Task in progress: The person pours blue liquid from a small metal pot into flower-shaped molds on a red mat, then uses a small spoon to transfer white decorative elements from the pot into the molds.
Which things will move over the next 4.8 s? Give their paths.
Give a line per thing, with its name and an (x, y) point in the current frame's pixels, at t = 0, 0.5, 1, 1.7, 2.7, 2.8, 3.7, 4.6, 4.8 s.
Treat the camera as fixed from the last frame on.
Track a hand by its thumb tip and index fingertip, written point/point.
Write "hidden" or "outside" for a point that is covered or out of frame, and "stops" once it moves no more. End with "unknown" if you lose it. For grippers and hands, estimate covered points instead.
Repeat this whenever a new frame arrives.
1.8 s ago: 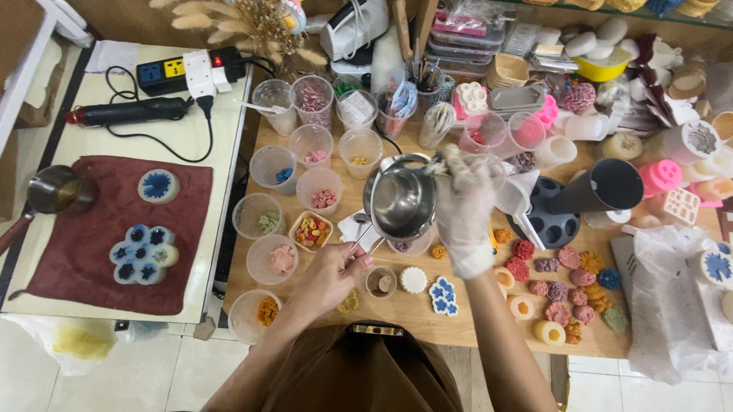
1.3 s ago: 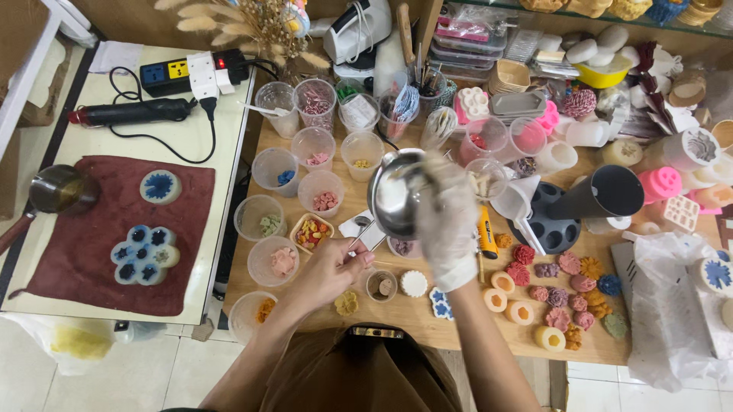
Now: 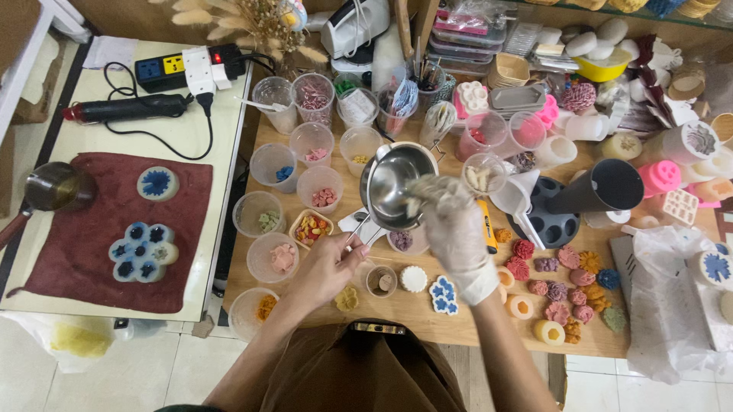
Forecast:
steel melting pot with wire handle: (399, 187) (407, 195) (413, 184) (410, 197) (400, 198) (407, 198) (385, 206) (391, 185) (390, 215)
crumpled blue-stained tissue wad: (417, 192) (393, 192) (392, 195) (401, 173) (400, 234) (400, 233) (399, 182) (381, 215) (407, 197)
left hand: (367, 251)/(362, 258) (369, 257)/(366, 264) (367, 256)/(362, 261) (370, 265)/(363, 268) (375, 266)/(376, 271) (378, 266)/(380, 270) (356, 260)/(358, 271) (363, 258)/(365, 265) (351, 263)/(350, 275)
right hand: (432, 210)/(414, 185) (392, 221)/(396, 226) (396, 209)/(394, 195) (402, 212)/(401, 172) (408, 238)/(399, 222) (401, 246)/(394, 228) (423, 207)/(393, 186) (385, 243)/(370, 208) (425, 217)/(401, 196)

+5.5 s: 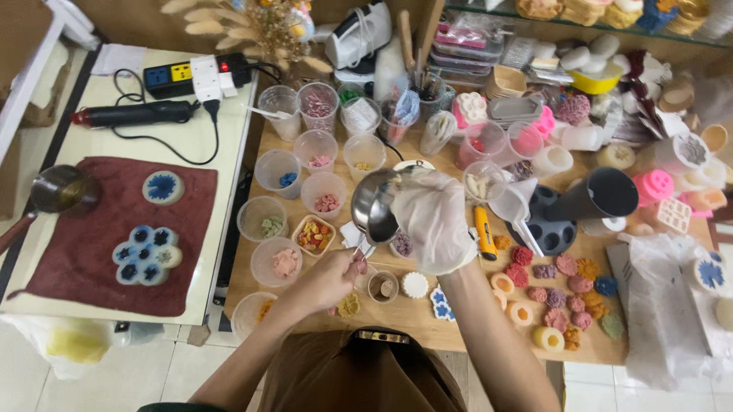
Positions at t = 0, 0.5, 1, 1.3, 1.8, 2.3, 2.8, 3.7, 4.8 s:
steel melting pot with wire handle: (384, 206) (378, 210) (379, 229) (383, 224) (393, 227) (392, 207) (379, 190) (420, 207) (397, 197)
crumpled blue-stained tissue wad: (396, 189) (382, 209) (407, 234) (425, 227) (417, 200) (415, 205) (379, 219) (409, 225) (392, 215)
left hand: (356, 267)/(361, 271) (354, 277)/(359, 276) (329, 275)/(331, 282) (334, 270)/(337, 280) (350, 272)/(343, 278) (359, 260)/(357, 268) (351, 255)/(354, 262) (386, 275)/(389, 276) (372, 266)/(372, 279)
right hand: (410, 184)/(413, 186) (381, 240)/(373, 219) (418, 263)/(397, 242) (435, 249)/(413, 236) (435, 228)/(412, 201) (417, 213)/(405, 201) (376, 248)/(354, 201) (399, 261)/(386, 223) (417, 220)/(409, 196)

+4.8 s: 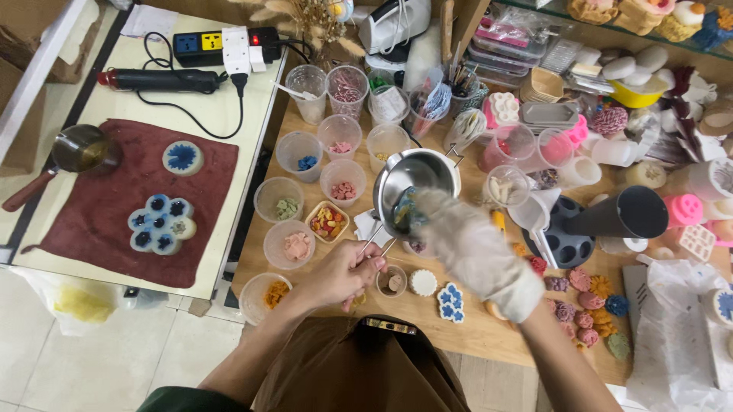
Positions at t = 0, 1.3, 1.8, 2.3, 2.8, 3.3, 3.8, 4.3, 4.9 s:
steel melting pot with wire handle: (415, 192) (415, 215) (414, 215) (401, 204) (411, 203) (402, 196) (411, 208) (407, 207) (401, 181)
crumpled blue-stained tissue wad: (409, 211) (441, 195) (433, 213) (434, 207) (423, 188) (406, 186) (404, 204) (378, 240) (440, 256)
left hand: (382, 261)/(381, 273) (369, 269)/(364, 280) (374, 271)/(371, 280) (368, 263)/(361, 269) (366, 267)/(364, 277) (358, 263)/(357, 276) (357, 265)/(356, 277) (355, 265)/(353, 274) (365, 225)/(364, 237)
right hand: (434, 218)/(428, 193) (455, 244)/(446, 200) (447, 236)/(427, 220) (430, 220)/(429, 209) (421, 192)/(419, 188) (401, 211)/(395, 197) (401, 215)/(403, 205) (377, 243)/(374, 224) (437, 262)/(434, 251)

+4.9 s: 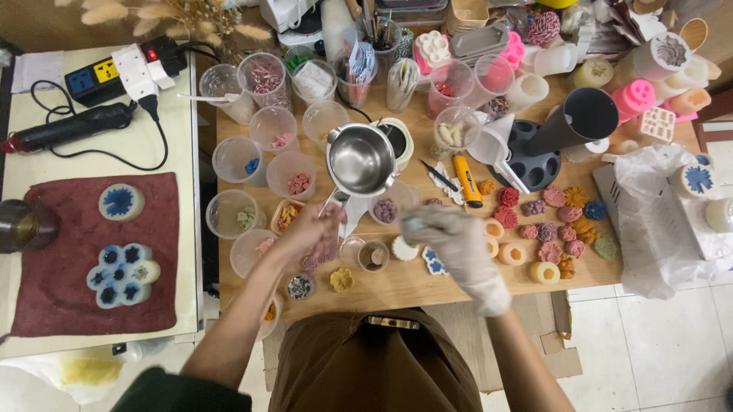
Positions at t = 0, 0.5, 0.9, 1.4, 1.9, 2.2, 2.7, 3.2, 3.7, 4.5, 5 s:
steel melting pot with wire handle: (361, 160) (371, 137) (380, 144) (392, 136) stops
crumpled blue-stained tissue wad: (418, 223) (470, 248) (456, 245) (365, 255) (360, 213) (344, 212) stops
white tissue: (443, 181) (443, 181) (443, 181) (443, 181) (443, 181) (443, 181) (443, 181) (443, 181) (443, 181) (430, 200) (441, 183)
slim black craft tool: (440, 176) (440, 176) (440, 176) (440, 176) (440, 176) (440, 176) (440, 176) (440, 176) (440, 176) (413, 188) (420, 184)
left hand: (338, 215)/(342, 226) (347, 179)/(348, 188) (350, 196)/(330, 174) (259, 259)/(262, 253) (236, 276)/(238, 269) (244, 257)/(245, 252) (259, 237)/(258, 231) (321, 251)/(319, 243) (340, 252)/(338, 242) (360, 268)/(355, 261) (362, 263)/(356, 257)
right hand: (414, 232)/(408, 222) (477, 253)/(473, 241) (466, 250)/(459, 240) (366, 250)/(361, 250) (346, 240)/(350, 219) (328, 255)/(329, 256) (433, 239)/(376, 220) (460, 223)/(409, 205) (514, 197)/(500, 196) (417, 197)/(414, 196) (440, 195)/(441, 195)

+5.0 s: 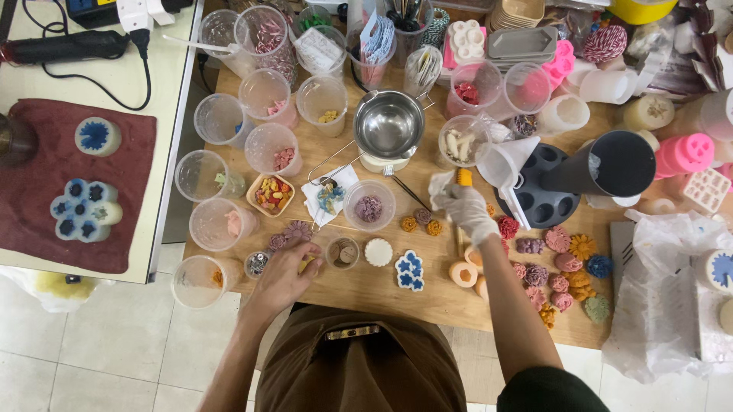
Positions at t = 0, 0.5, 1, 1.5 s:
white tissue: (441, 189) (432, 199) (402, 224) (363, 232)
left hand: (320, 261)/(317, 252) (354, 244)/(354, 232) (368, 249)/(372, 234) (336, 219)/(339, 217)
right hand: (439, 201)/(442, 200) (448, 207)/(445, 213) (406, 222)/(404, 239) (400, 256)/(393, 220)

